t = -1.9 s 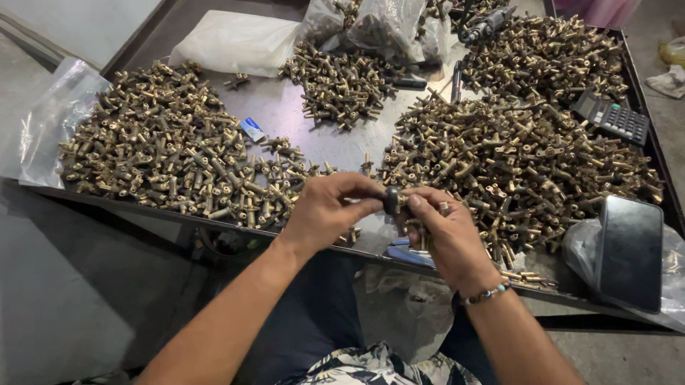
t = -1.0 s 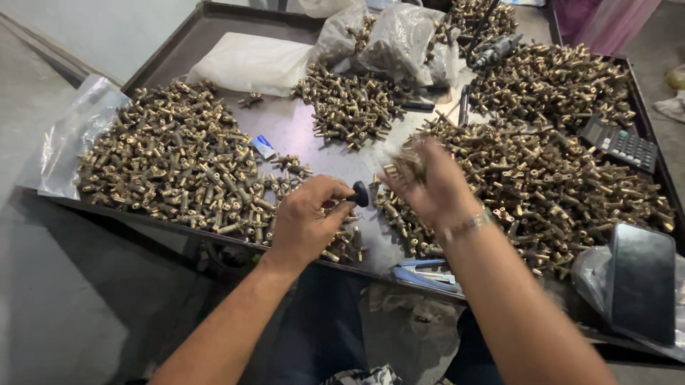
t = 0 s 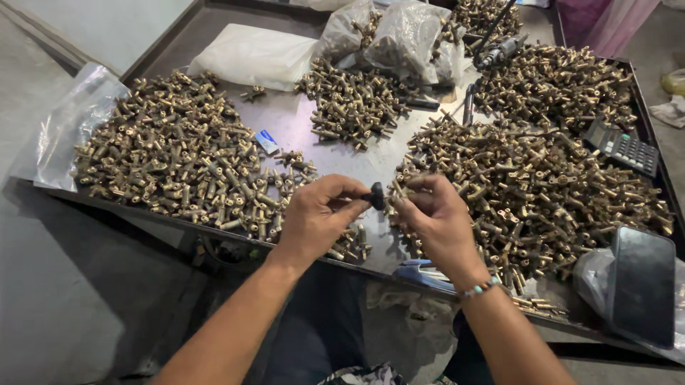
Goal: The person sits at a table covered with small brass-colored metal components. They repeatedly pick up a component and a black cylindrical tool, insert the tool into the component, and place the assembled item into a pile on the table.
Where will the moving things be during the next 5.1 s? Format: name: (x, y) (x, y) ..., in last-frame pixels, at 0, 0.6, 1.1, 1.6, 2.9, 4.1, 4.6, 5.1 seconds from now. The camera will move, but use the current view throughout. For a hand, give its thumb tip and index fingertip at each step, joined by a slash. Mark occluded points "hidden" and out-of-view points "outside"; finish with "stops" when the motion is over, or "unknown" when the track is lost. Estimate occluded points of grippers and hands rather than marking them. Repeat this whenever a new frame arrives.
black round-headed tool: (376, 196) (398, 222) (396, 227) (392, 239) (369, 195) (394, 220) (385, 229) (406, 225)
brass valve component: (399, 196) (413, 226) (413, 232) (405, 238) hidden hidden hidden hidden
brass valve component: hidden hidden hidden hidden hidden (415, 225) (403, 231) (422, 227)
left hand: (366, 204)/(365, 193) (384, 229)/(388, 215) (387, 232)/(388, 219) (384, 234)/(388, 226) (360, 204)/(355, 193) (382, 223)/(384, 212) (379, 223)/(383, 219) (391, 233)/(393, 223)
right hand: (399, 201)/(403, 185) (419, 237)/(419, 216) (425, 239)/(425, 224) (412, 249)/(414, 240) (374, 245)/(363, 235) (424, 233)/(425, 223) (416, 242)/(417, 232) (428, 227)/(426, 220)

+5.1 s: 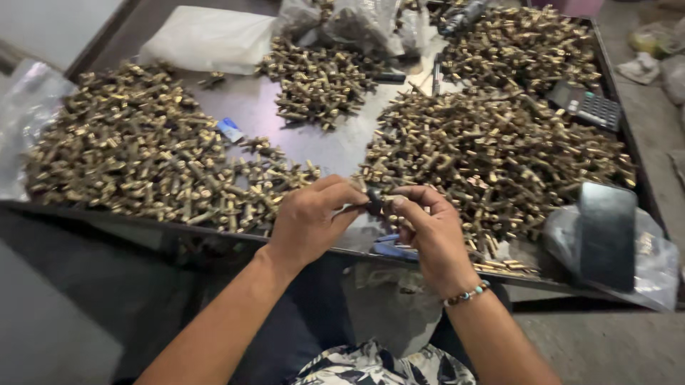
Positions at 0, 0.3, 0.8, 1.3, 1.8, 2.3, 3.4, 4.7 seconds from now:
black round-headed tool: (372, 202) (372, 194) (350, 187) (353, 189) (369, 198) (372, 202) (325, 161) (328, 170)
brass valve component: hidden hidden (394, 181) (404, 173) (390, 195) (391, 205) (402, 198) hidden
left hand: (358, 211)/(359, 201) (361, 205)/(358, 194) (344, 197)/(337, 188) (347, 199)/(342, 189) (358, 206)/(358, 194) (358, 209)/(360, 197) (322, 171)/(315, 159) (320, 180)/(318, 167)
right hand: (398, 203)/(395, 195) (420, 190)/(411, 185) (389, 186)/(392, 174) (385, 174)/(393, 168) (402, 191)/(395, 192) (394, 205)/(389, 199) (401, 167)/(399, 169) (355, 191)/(354, 184)

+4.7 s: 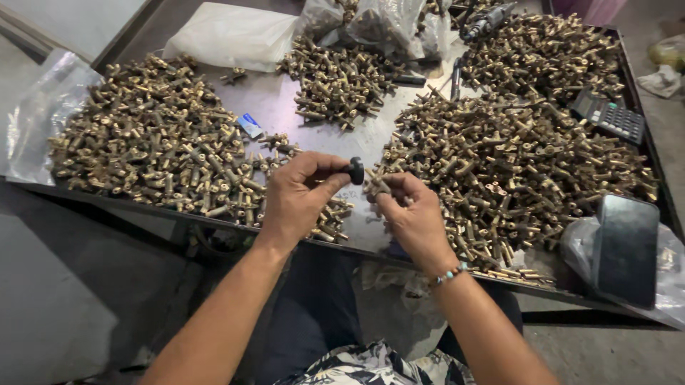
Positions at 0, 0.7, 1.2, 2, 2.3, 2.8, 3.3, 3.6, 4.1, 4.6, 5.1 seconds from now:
black round-headed tool: (354, 170) (381, 194) (392, 210) (397, 216) (346, 173) (316, 173) (329, 174) (368, 190) (388, 203) (398, 212) (386, 213)
brass valve component: (378, 187) (398, 202) (407, 213) (416, 218) (431, 175) hidden hidden hidden hidden hidden hidden
brass valve component: hidden hidden hidden hidden hidden (340, 171) (369, 161) (390, 195) (406, 212) (414, 212) (401, 214)
left hand: (346, 180)/(344, 166) (369, 199)/(372, 186) (378, 214)/(382, 200) (382, 220)/(383, 208) (341, 185)/(337, 173) (309, 183)/(304, 173) (323, 186)/(319, 175) (357, 198)/(357, 186) (375, 210)/(380, 198) (384, 214)/(389, 201) (376, 212)/(381, 206)
right hand: (378, 193)/(377, 186) (403, 212)/(401, 201) (404, 219)/(401, 213) (424, 214)/(420, 221) (441, 153)/(432, 160) (343, 161)/(345, 147) (370, 165)/(372, 158) (405, 194)/(396, 195) (412, 215)/(405, 227) (420, 214)/(412, 223) (405, 221)/(399, 214)

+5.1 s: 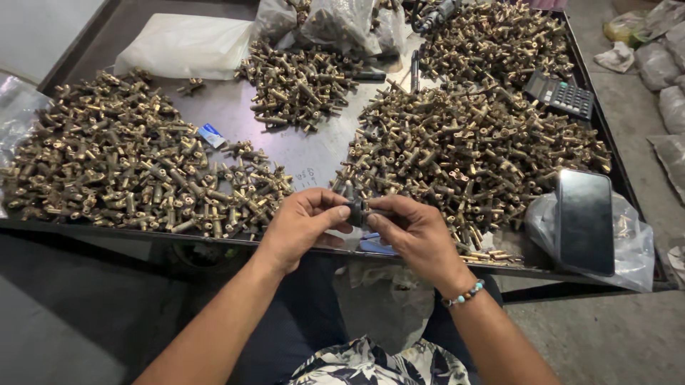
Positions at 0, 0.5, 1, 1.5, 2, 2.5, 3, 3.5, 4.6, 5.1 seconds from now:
black round-headed tool: (355, 212) (358, 215) (316, 179) (307, 170) (340, 194) (349, 198) (356, 206) (359, 205) (326, 179) (349, 189)
brass valve component: hidden hidden hidden hidden (365, 192) (375, 196) (371, 205) (377, 210) hidden hidden
brass valve component: hidden hidden hidden hidden hidden hidden hidden hidden (350, 182) (370, 191)
left hand: (345, 212)/(350, 206) (347, 227)/(345, 215) (310, 188)/(303, 182) (305, 181)/(296, 176) (331, 204)/(329, 192) (336, 207)/(337, 194) (342, 213)/(342, 203) (345, 212)/(346, 200) (321, 190)/(314, 179) (340, 196)/(338, 185)
right hand: (374, 218)/(368, 212) (390, 199)/(378, 217) (339, 190)/(337, 183) (314, 208)/(322, 200) (380, 180)/(367, 189) (396, 182)/(383, 199) (376, 198)/(366, 203) (381, 195)/(371, 212) (348, 186)/(354, 181) (381, 194)/(373, 195)

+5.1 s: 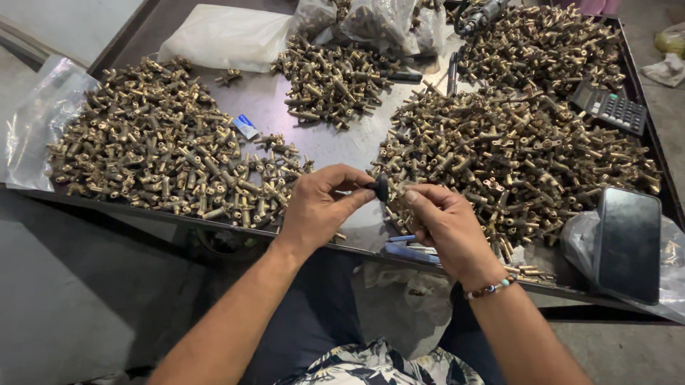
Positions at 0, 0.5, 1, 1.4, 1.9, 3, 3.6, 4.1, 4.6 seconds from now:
black round-headed tool: (380, 188) (383, 193) (374, 206) (382, 203) (378, 201) hidden (407, 240) (400, 227) (393, 214)
brass valve component: (399, 192) (400, 199) (389, 208) (398, 205) (405, 135) hidden hidden hidden hidden
handful of brass components: hidden hidden hidden (285, 168) (285, 168) (274, 188) (321, 196) stops
brass valve component: hidden hidden hidden hidden hidden hidden hidden (304, 170) (368, 142)
left hand: (371, 195)/(370, 184) (372, 199)/(374, 188) (365, 204)/(370, 198) (369, 213)/(371, 202) (371, 214)/(366, 203) (372, 243)/(375, 220) (395, 248)/(394, 236) (401, 243)/(402, 229) (382, 222)/(378, 213)
right hand: (411, 196)/(402, 196) (412, 201)/(403, 206) (394, 211)/(394, 204) (405, 195)/(402, 203) (403, 98)/(399, 102) (261, 208)/(245, 178) (321, 163)/(312, 149) (308, 172)/(297, 170) (365, 141)/(367, 133)

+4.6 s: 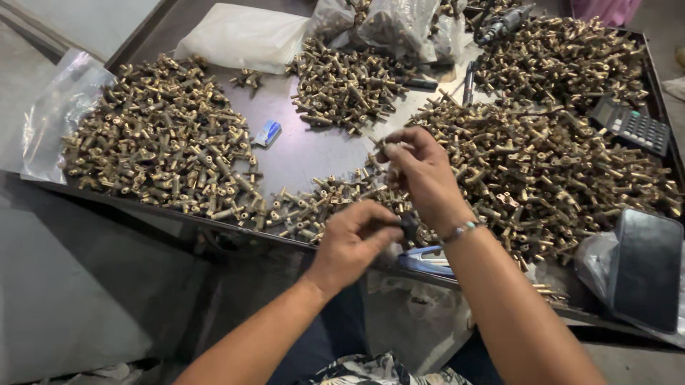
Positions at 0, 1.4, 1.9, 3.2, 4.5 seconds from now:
black round-headed tool: (408, 226) (383, 195) (378, 197) (349, 180) (378, 201)
brass valve component: (385, 150) (402, 196) (394, 196) hidden hidden
brass valve component: hidden hidden hidden (380, 193) (396, 204)
left hand: (396, 233)/(393, 223) (372, 204)/(372, 193) (366, 198)/(371, 187) (341, 191)/(337, 179) (368, 210)/(367, 198)
right hand: (382, 149)/(384, 140) (414, 188)/(406, 198) (402, 195)/(395, 194) (374, 203)/(380, 194) (395, 207)/(408, 209)

